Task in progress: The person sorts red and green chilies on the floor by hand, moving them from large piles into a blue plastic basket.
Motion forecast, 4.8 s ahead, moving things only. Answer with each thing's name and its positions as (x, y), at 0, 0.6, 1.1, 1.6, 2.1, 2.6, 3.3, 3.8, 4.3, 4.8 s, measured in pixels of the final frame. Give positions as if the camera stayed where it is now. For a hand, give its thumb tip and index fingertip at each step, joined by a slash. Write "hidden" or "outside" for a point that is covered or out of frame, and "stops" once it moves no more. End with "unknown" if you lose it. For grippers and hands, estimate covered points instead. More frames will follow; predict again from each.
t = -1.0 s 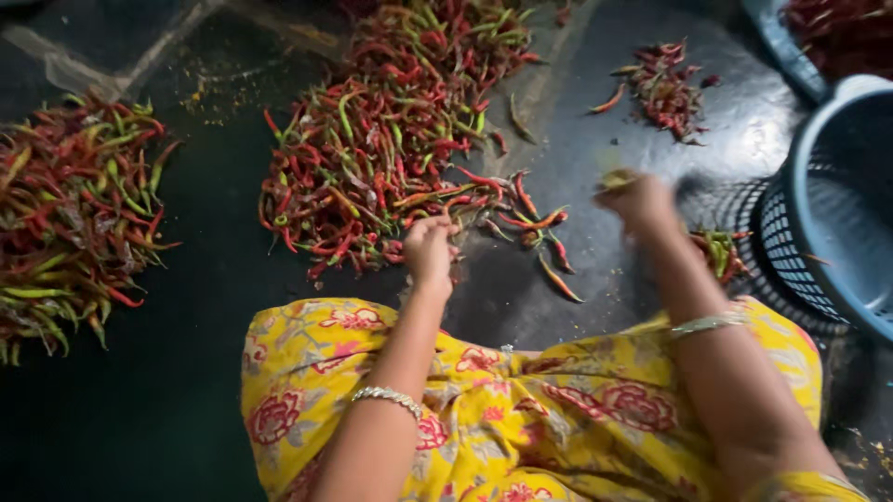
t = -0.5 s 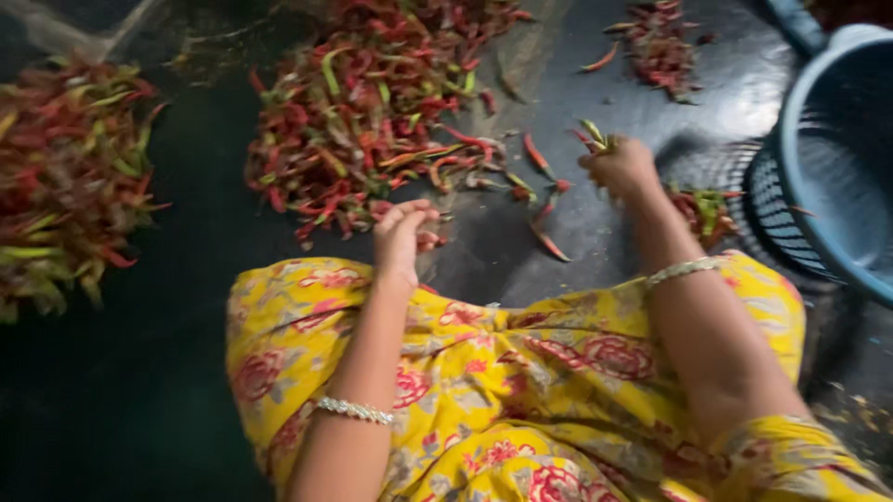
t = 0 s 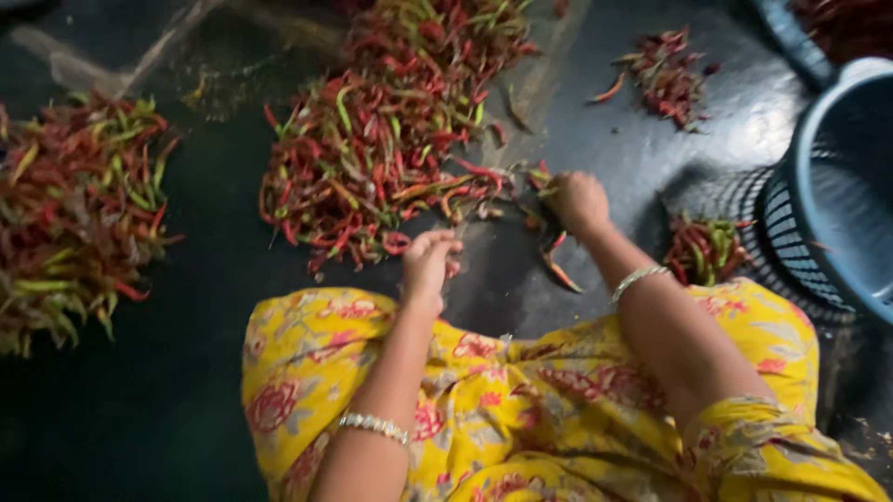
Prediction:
handful of green and red chilies: (544, 183) (592, 214) (709, 236) stops
slender red chili: hidden hidden hidden hidden hidden (529, 218) (596, 161) hidden hidden hidden
long orange-red chili: (561, 273) (603, 259) hidden hidden hidden hidden hidden hidden hidden hidden
left hand: (445, 245)/(450, 238) (390, 224)/(391, 214) (388, 230)/(388, 220) (383, 237)/(382, 222) (394, 229)/(389, 217) (394, 228)/(392, 217) (387, 221)/(385, 211) (412, 231)/(410, 221) (405, 238)/(405, 228) (426, 226)/(426, 219)
right hand: (545, 195)/(553, 187) (572, 228)/(570, 224) (698, 224)/(695, 207) (539, 236)/(529, 236) (495, 229)/(469, 199) (579, 188)/(580, 180) (581, 164)/(587, 160) outside (579, 251)/(572, 238) (604, 220)/(581, 206)

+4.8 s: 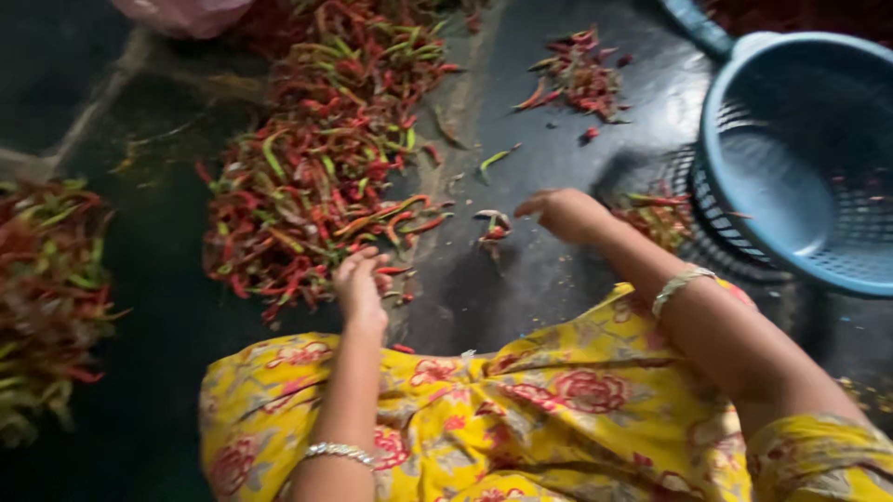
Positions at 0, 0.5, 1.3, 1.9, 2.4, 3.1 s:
curved green chili: (494, 160) (494, 160) (494, 160) (494, 160) (494, 160) (473, 171)
pale shriveled chilies: (493, 230) (493, 230) (493, 230) (476, 231) (530, 113) hidden
stubby red chili piece: (590, 134) (543, 143) hidden hidden hidden hidden
left hand: (372, 257)/(371, 250) (348, 272)/(349, 263) (356, 277)/(359, 268) (361, 264)/(362, 258) (358, 266)/(357, 258) (364, 268)/(365, 259)
right hand: (542, 223)/(518, 213) (538, 160)/(534, 151) (537, 159)/(531, 162) (494, 254)/(477, 246) (523, 161)/(514, 134) (489, 177)/(483, 174)

